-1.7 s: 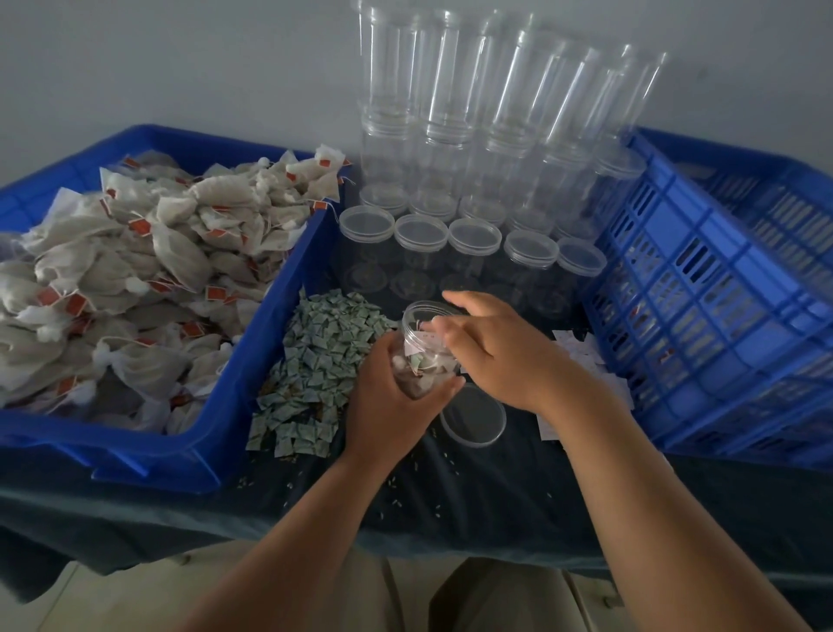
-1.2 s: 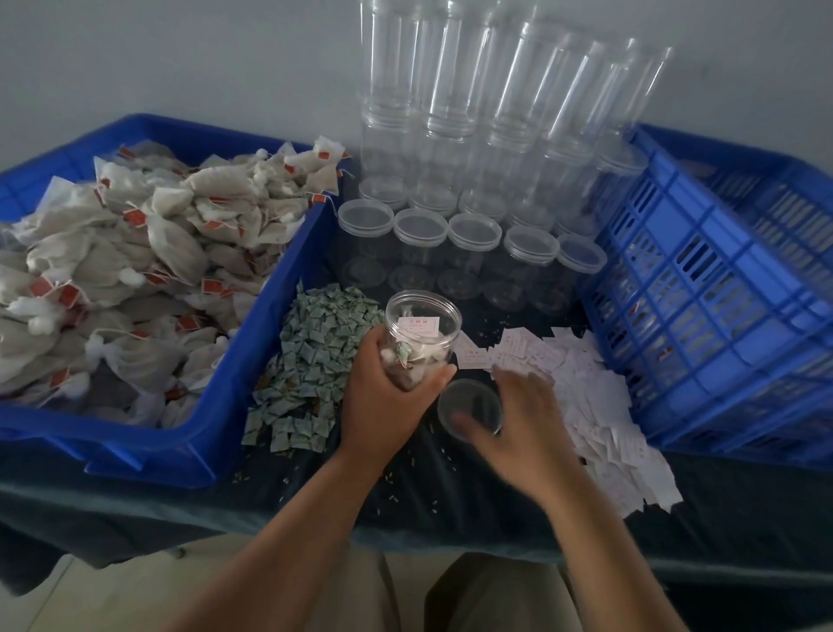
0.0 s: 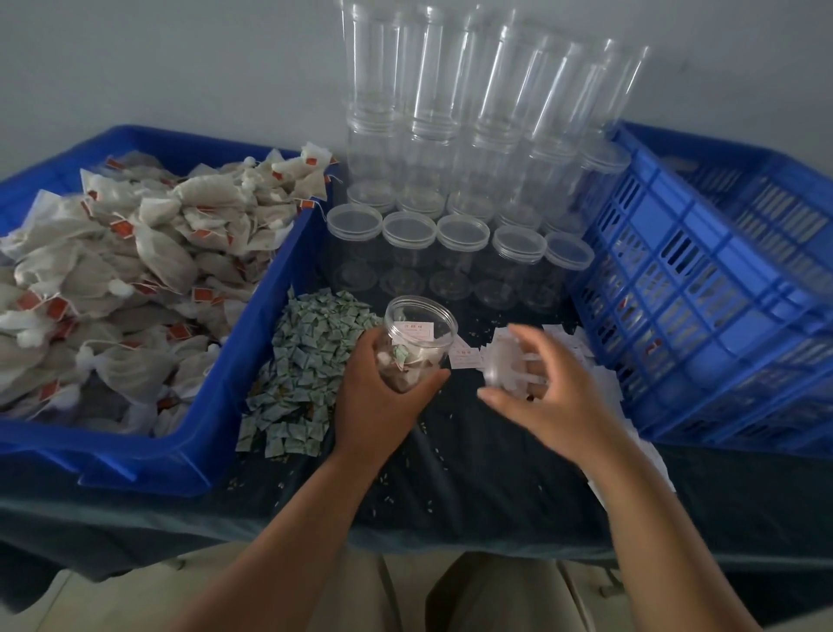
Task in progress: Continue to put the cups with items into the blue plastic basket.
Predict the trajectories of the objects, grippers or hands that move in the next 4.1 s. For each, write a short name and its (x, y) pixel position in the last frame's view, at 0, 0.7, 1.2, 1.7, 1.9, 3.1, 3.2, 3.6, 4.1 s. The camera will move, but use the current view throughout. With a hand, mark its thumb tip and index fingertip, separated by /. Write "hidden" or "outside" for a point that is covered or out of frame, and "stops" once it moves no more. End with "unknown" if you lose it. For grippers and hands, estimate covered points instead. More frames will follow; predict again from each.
clear plastic jar: (414, 344) (429, 371) (452, 384) (443, 382) (445, 384) (461, 422) (498, 395) outside outside
clear round screw lid: (505, 369) (466, 360) (486, 379) (475, 370) (471, 366) (497, 402) (532, 387) outside outside
left hand: (443, 372)/(397, 335) (455, 394)/(416, 333) (472, 419)/(442, 345) (474, 416)/(443, 345) (474, 423)/(441, 346) (494, 452)/(474, 386) (525, 430)/(499, 352) (686, 226)/(690, 204) outside/(819, 312)
right hand: (479, 403)/(501, 326) (440, 396)/(444, 308) (477, 429)/(460, 319) (457, 408)/(444, 321) (460, 341)/(472, 333) (463, 416)/(475, 358) (494, 420)/(507, 338) outside (811, 246)/outside

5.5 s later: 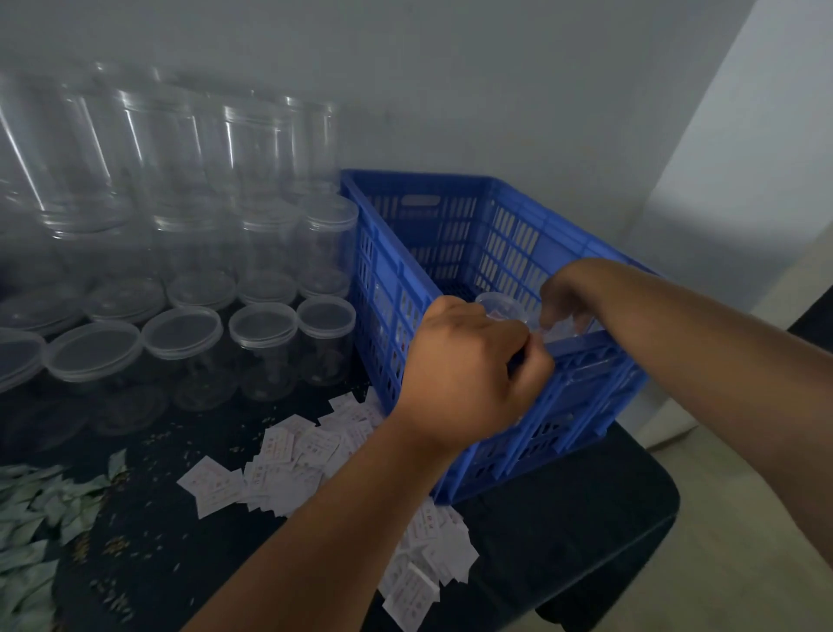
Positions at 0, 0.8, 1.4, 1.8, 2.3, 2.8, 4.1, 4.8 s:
clear plastic jar: (19, 407) (19, 407) (19, 407) (19, 407) outside (129, 521) (172, 561) (106, 518)
clear round screw lid: (10, 358) (10, 358) (10, 358) (10, 358) outside (150, 465) (134, 567) (229, 524)
left hand: (516, 324)/(495, 372) (506, 360)/(510, 338) (114, 564)/outside (126, 565)/outside (116, 563)/(88, 617) (131, 588)/outside outside/(132, 514) (143, 590)/(44, 502)
right hand: (544, 329)/(560, 314) (437, 247)/(427, 286) (143, 523)/(205, 540) outside outside (31, 521)/(173, 421) outside/(75, 513) (172, 559)/(249, 462)

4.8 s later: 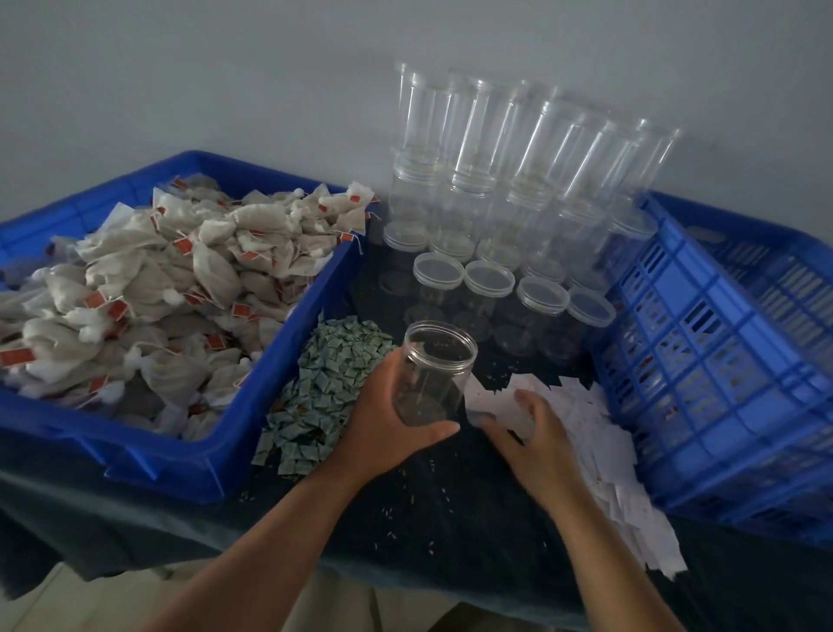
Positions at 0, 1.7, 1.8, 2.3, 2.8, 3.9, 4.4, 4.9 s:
clear plastic jar: (432, 375) (421, 374) (427, 371) (444, 384) (437, 391) hidden (451, 384) (421, 408)
clear round screw lid: (500, 420) hidden (476, 421) stops
bunch of white tea bags: hidden (375, 245) (432, 250) (483, 305) (439, 362) hidden (432, 403) hidden
left hand: (456, 427)/(420, 346) (449, 406)/(417, 356) (448, 407)/(416, 350) (461, 426)/(431, 351) (458, 430)/(436, 355) unknown
right hand: (479, 418)/(512, 387) (388, 230)/(383, 221) (445, 234)/(439, 226) (488, 293)/(490, 291) (439, 341)/(439, 340) (288, 330)/(293, 301) (186, 401)/(187, 396) (318, 276)/(315, 269)

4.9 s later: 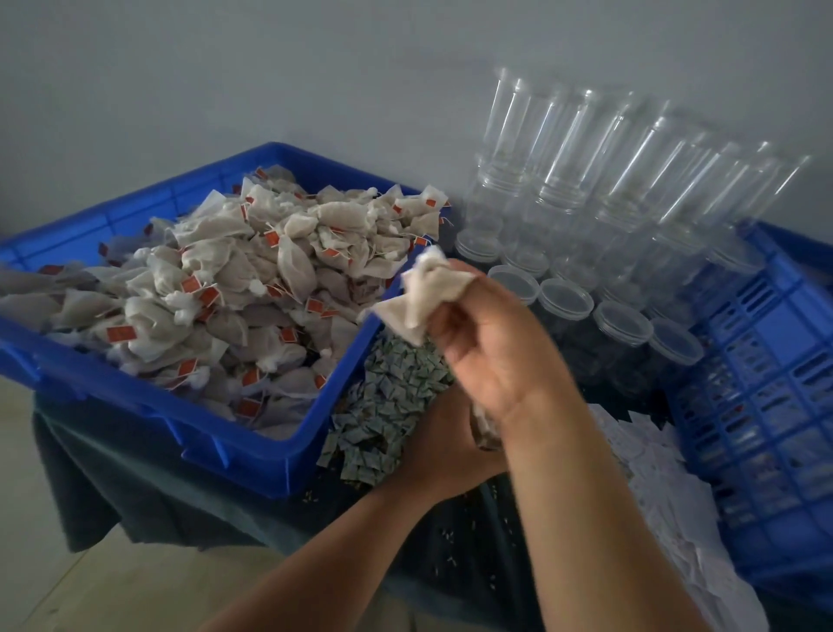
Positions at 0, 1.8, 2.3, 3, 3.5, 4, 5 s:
clear plastic jar: (487, 427) hidden hidden (506, 396) (495, 388) (463, 371) (512, 399)
bunch of white tea bags: (422, 295) hidden hidden (501, 402) hidden hidden hidden
white tea bag with red tag: (295, 267) (295, 267) (306, 283) (557, 333) (500, 383) (471, 364) (523, 395)
right hand: (423, 287)/(420, 279) (329, 331)/(334, 301) (327, 296)/(314, 283) (537, 332)/(549, 315) (544, 431)/(538, 422) (460, 401)/(458, 402) (627, 433)/(634, 428)

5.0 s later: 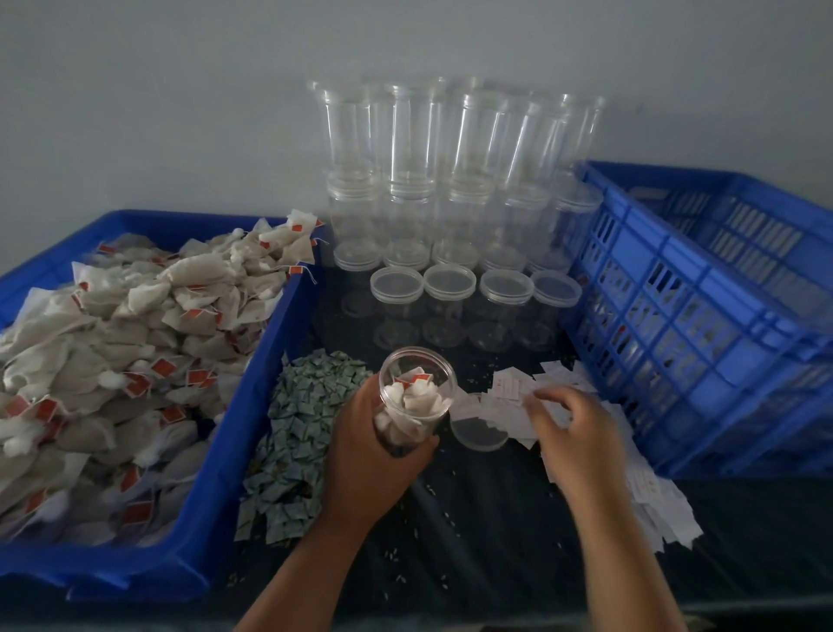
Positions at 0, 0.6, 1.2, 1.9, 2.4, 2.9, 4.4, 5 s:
clear plastic jar: (413, 400) (411, 399) (411, 399) (420, 407) (420, 403) (409, 397) (432, 435) (437, 442)
clear round screw lid: (479, 425) (479, 425) (479, 425) (479, 425) (479, 425) (513, 392) (462, 415) (454, 419)
white paper label with red print: hidden (603, 449) (596, 464) (486, 389) (416, 399) (402, 396) (445, 424) (450, 432)
left hand: (436, 441)/(398, 370) (436, 440)/(396, 374) (437, 442)/(392, 376) (445, 453)/(411, 381) (444, 447)/(408, 376) (436, 440)/(394, 374) (451, 469)/(423, 391) (462, 478)/(438, 406)
right hand: (526, 393)/(533, 385) (596, 449)/(594, 462) (607, 439)/(603, 437) (508, 383)/(511, 378) (485, 352)/(488, 364) (513, 372)/(501, 375) (458, 467)/(421, 369) (434, 450)/(431, 377)

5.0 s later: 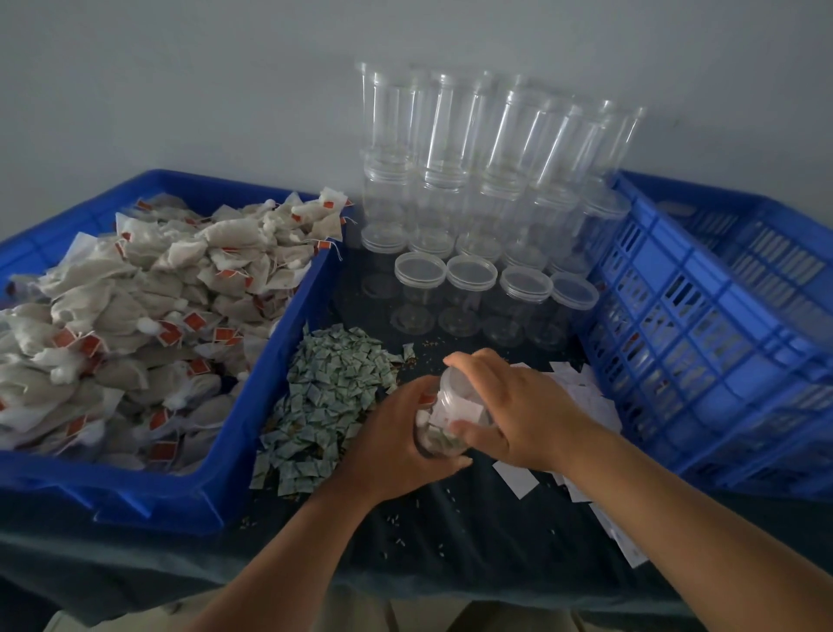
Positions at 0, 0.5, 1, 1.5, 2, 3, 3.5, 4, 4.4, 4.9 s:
clear plastic jar: (445, 420) (443, 422) (588, 342) outside outside (812, 278) (696, 285) hidden hidden hidden
clear round screw lid: (466, 397) (466, 409) (662, 342) outside outside outside hidden hidden hidden hidden
left hand: (466, 456)/(450, 386) (458, 458)/(444, 386) (597, 390)/(576, 284) outside outside/(804, 356) outside/(823, 360) outside/(820, 355) outside/(829, 352) (830, 337)/(827, 296) (469, 394)/(441, 428)
right hand: (445, 423)/(446, 357) (432, 432)/(458, 368) (603, 380)/(629, 270) outside outside (798, 295)/(832, 246) (686, 309)/(689, 274) (708, 280)/(704, 273) (752, 273)/(737, 267) (540, 394)/(543, 400)

